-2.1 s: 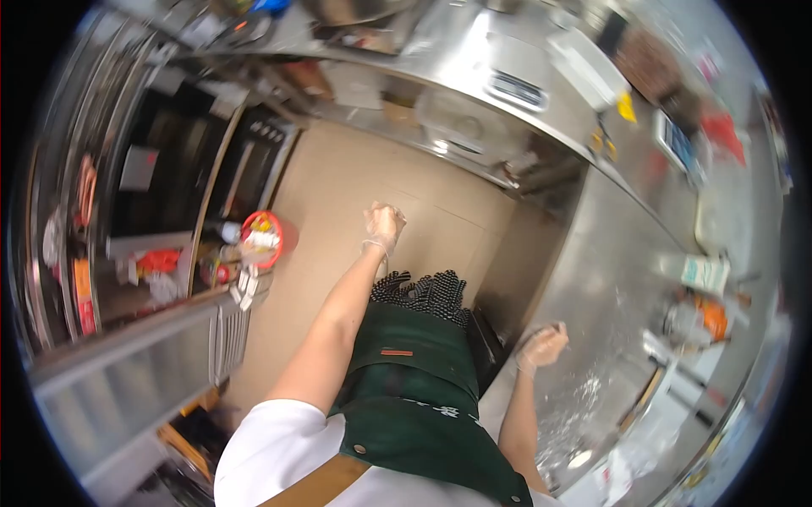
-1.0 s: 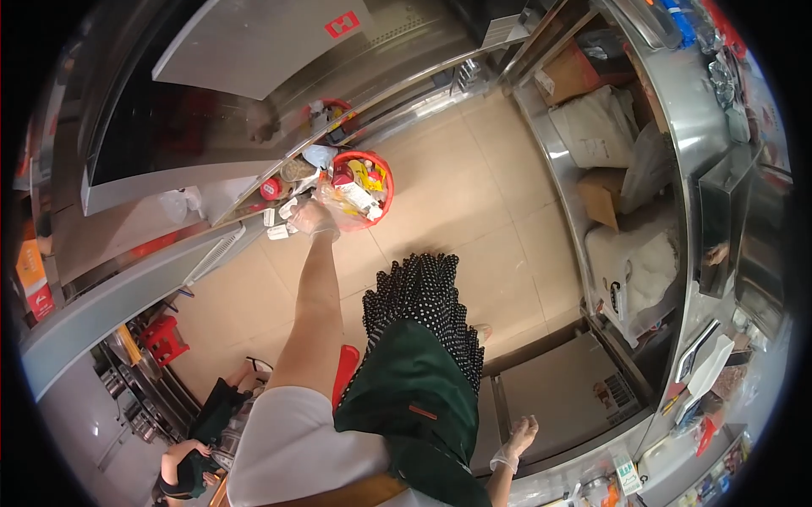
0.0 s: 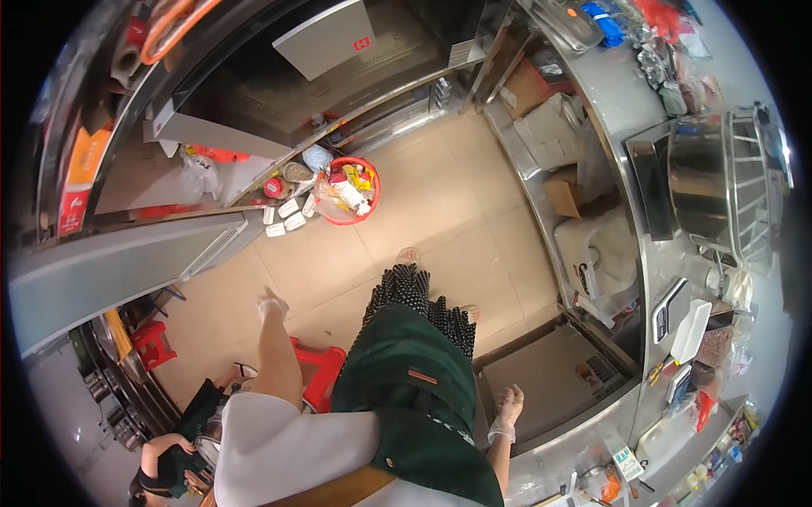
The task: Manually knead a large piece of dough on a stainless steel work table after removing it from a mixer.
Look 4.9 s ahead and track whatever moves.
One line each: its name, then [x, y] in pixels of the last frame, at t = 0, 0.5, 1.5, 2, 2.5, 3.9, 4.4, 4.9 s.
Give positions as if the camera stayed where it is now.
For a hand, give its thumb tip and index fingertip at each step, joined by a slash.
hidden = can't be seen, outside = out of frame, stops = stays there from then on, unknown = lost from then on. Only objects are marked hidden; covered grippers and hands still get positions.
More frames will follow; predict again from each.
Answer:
left hand: [280, 301]/[269, 289] [357, 334]/[353, 335] [445, 267]/[442, 266] [448, 311]/[448, 318] [467, 290]/[463, 290] [476, 303]/[464, 299] stops
right hand: [509, 389]/[513, 385] [555, 395]/[558, 390] [632, 332]/[627, 328] [648, 250]/[640, 253] [636, 245]/[627, 252] stops

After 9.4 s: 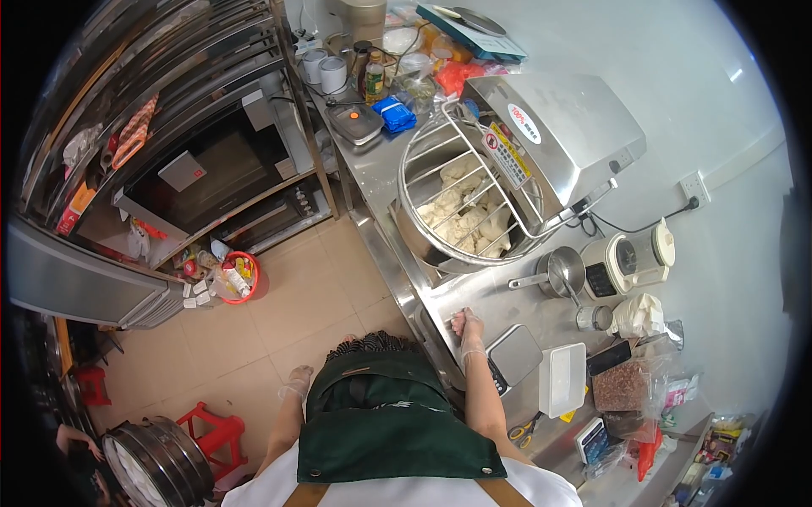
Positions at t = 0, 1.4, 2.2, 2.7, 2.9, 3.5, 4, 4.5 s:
wire mixer bowl guard: [469, 190] [469, 190] [469, 190] [469, 190] [469, 190] [469, 190] [468, 186] [536, 32]
right hand: [467, 305]/[456, 315] [468, 305]/[456, 316] [468, 305]/[456, 315] [469, 305]/[456, 315] [469, 305]/[457, 315] [442, 302]/[437, 310] [419, 229]/[427, 196] [561, 50]/[555, 22]

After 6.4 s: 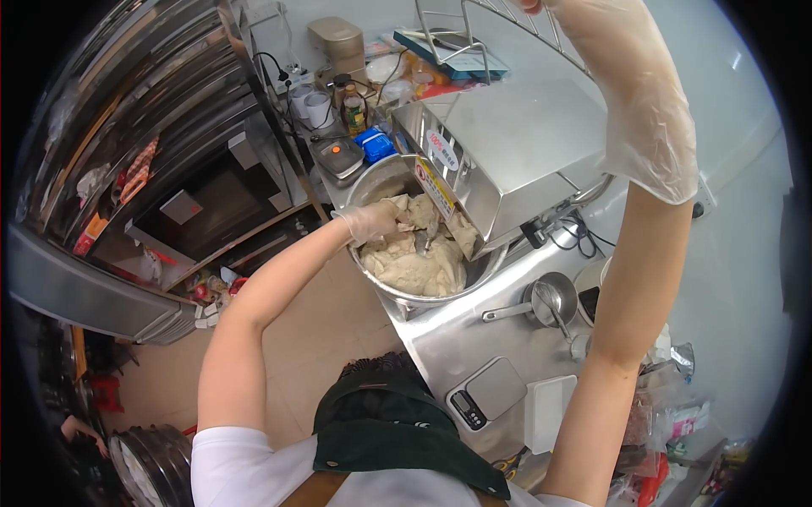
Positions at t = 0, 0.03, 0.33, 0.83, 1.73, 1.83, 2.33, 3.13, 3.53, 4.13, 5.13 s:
wire mixer bowl guard: [514, 28] [512, 28] [514, 28] [517, 27] [547, 37] [548, 37] [555, 40] [407, 157] [413, 217] [421, 231] [418, 230]
left hand: [401, 237]/[411, 230] [398, 236]/[410, 230] [387, 247]/[405, 247] [411, 266]/[407, 260] [405, 240]/[407, 236] [406, 239]/[409, 235] [422, 205]/[429, 200] [292, 162]/[297, 155] [338, 218]/[340, 203] [402, 238]/[386, 212] [404, 242]/[383, 214]
right hand: outside outside outside outside outside outside outside [362, 208]/[336, 163] [374, 272]/[356, 243] [546, 280]/[556, 270] [530, 247]/[542, 242]

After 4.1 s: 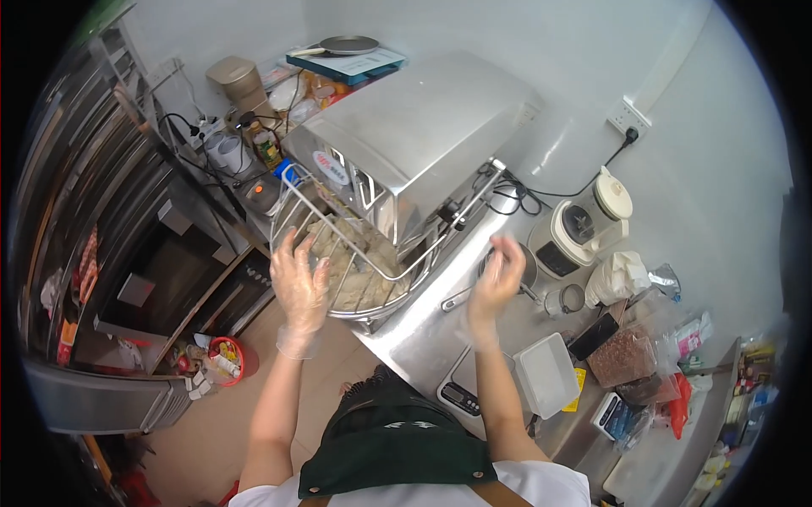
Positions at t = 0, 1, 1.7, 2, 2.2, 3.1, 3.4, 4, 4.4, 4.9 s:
wire mixer bowl guard: [349, 247] [345, 246] [335, 243] stops
left hand: [330, 260]/[309, 240] [332, 264]/[308, 243] [325, 261]/[304, 241] [257, 336]/[256, 331] [272, 403]/[281, 402] [282, 439]/[292, 441] [290, 435]/[295, 438] [293, 427]/[294, 430] [294, 422]/[293, 424] [296, 416]/[295, 420]
right hand: [488, 255]/[495, 242] [469, 225]/[480, 216] [380, 94]/[383, 71] [380, 106]/[378, 86] [380, 103]/[380, 85] [376, 97]/[384, 94] [373, 99]/[382, 96] [369, 101]/[376, 97] stops

